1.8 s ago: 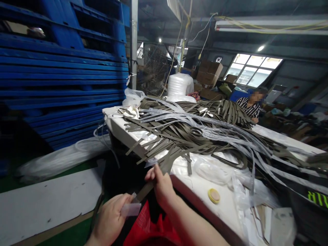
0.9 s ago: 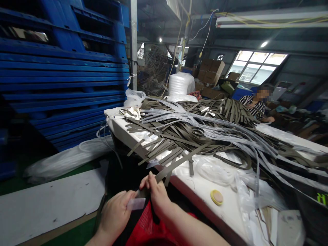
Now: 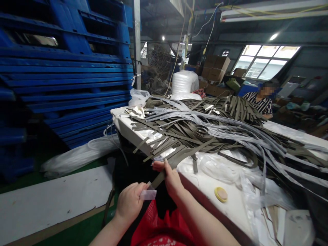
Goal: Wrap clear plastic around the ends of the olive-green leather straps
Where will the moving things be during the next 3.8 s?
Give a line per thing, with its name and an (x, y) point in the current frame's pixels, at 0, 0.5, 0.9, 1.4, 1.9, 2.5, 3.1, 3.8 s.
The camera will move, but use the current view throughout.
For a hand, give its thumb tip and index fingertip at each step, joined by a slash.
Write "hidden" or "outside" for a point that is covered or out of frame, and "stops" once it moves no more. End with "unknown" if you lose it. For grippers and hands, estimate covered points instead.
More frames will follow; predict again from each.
olive-green leather strap bunch: (158, 180) (165, 175) (171, 167) (174, 157) (177, 123) (160, 137) (168, 145) (163, 163)
clear plastic sleeve: (148, 195) (152, 191) (155, 187) (158, 176) (164, 143) (165, 123) (179, 115) (179, 111)
left hand: (147, 186)/(146, 192) (149, 183)/(150, 190) (152, 180)/(154, 185) (155, 170)/(157, 175) (160, 137)/(163, 143) (160, 115)/(163, 124) (175, 107)/(178, 116) (179, 102)/(182, 110)
right hand: (165, 162)/(153, 166) (174, 156)/(166, 164) (163, 165)/(151, 172) (165, 155)/(152, 161) (165, 122)/(152, 131) (160, 86)/(156, 100) (180, 64)/(179, 81) (178, 85)/(171, 100)

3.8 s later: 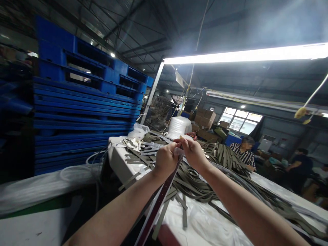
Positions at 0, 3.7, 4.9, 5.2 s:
clear plastic sleeve: hidden (148, 203) (154, 207) (163, 219)
left hand: (179, 146)/(180, 151) (152, 192)/(158, 195) (159, 199)/(152, 199) (163, 207)/(163, 201)
right hand: (180, 137)/(174, 144) (169, 205)/(175, 201) (151, 225)/(146, 242) (159, 227)/(160, 243)

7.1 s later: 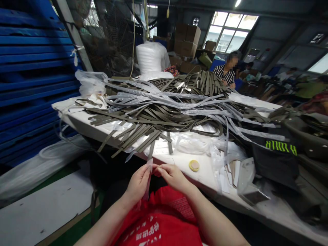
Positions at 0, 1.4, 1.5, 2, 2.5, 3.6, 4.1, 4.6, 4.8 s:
clear plastic sleeve: (148, 176) (154, 167) (148, 177) (99, 213) (101, 223) (114, 161) (122, 156) (121, 163) (125, 164)
left hand: (151, 168)/(157, 168) (155, 180)/(158, 186) (150, 182)/(150, 193) outside outside (112, 170)/(116, 173) (128, 161)/(133, 163) (130, 163)/(135, 166) (133, 164)/(139, 167)
right hand: (160, 170)/(156, 174) (153, 168)/(147, 164) (160, 161)/(154, 157) (147, 159)/(142, 163) (135, 152)/(132, 150) (119, 147)/(122, 150) (123, 151)/(127, 152) (128, 161)/(130, 156) (133, 160)/(132, 163)

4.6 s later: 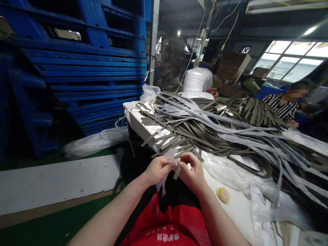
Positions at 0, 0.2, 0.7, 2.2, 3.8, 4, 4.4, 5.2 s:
clear plastic sleeve: (170, 162) (172, 163) (173, 166) (180, 187) (155, 184) (152, 190) (160, 190) (167, 193)
olive-green leather strap bunch: hidden hidden hidden (198, 175) hidden (209, 151) (206, 153) (195, 156)
left hand: (178, 165)/(179, 169) (179, 167)/(180, 171) (180, 169)/(177, 175) (181, 199)/(175, 206) (159, 194)/(163, 198) (156, 193)/(158, 197) (165, 200)/(165, 206) (173, 196)/(170, 204)
right hand: (176, 162)/(177, 159) (180, 163)/(177, 165) (178, 152)/(179, 155) (194, 174)/(192, 171) unknown

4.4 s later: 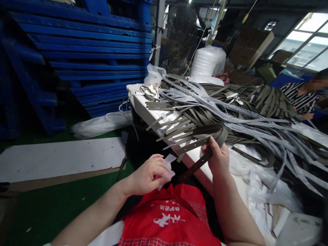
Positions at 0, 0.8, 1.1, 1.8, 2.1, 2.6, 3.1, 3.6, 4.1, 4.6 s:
clear plastic sleeve: (166, 170) (172, 173) (171, 171) (169, 174) (170, 176) (174, 179) (173, 171) (182, 156) (171, 173) (181, 159)
olive-green leather strap bunch: (214, 139) (202, 142) (191, 147) (225, 151) (225, 149) (204, 150) (198, 143) (197, 136) (197, 151) (196, 149)
left hand: (170, 179)/(170, 184) (178, 176)/(175, 183) (178, 170)/(175, 176) (174, 177)/(174, 182) (179, 178)/(176, 184) (186, 164)/(187, 173) (186, 148)/(185, 159) (184, 151)/(181, 139) (189, 152)/(188, 166) (185, 151)/(184, 161)
right hand: (211, 138)/(207, 142) (195, 147)/(194, 153) (182, 154)/(181, 163) (260, 140)/(234, 145) (246, 140)/(225, 146) (216, 135)/(202, 143) (191, 141)/(192, 152) (193, 144)/(189, 141) (198, 146)/(197, 149) (204, 136)/(197, 137)

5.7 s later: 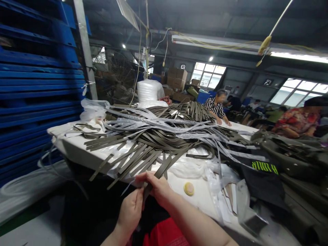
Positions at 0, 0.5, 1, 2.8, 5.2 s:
clear plastic sleeve: (144, 195) (145, 198) (140, 214) hidden hidden
olive-green leather strap bunch: (157, 175) (163, 170) (161, 172) hidden hidden
left hand: (141, 189)/(143, 201) (143, 193)/(145, 206) (138, 207)/(144, 213) unknown
right hand: (149, 170)/(141, 176) (155, 166)/(144, 172) (155, 167)/(147, 171) unknown

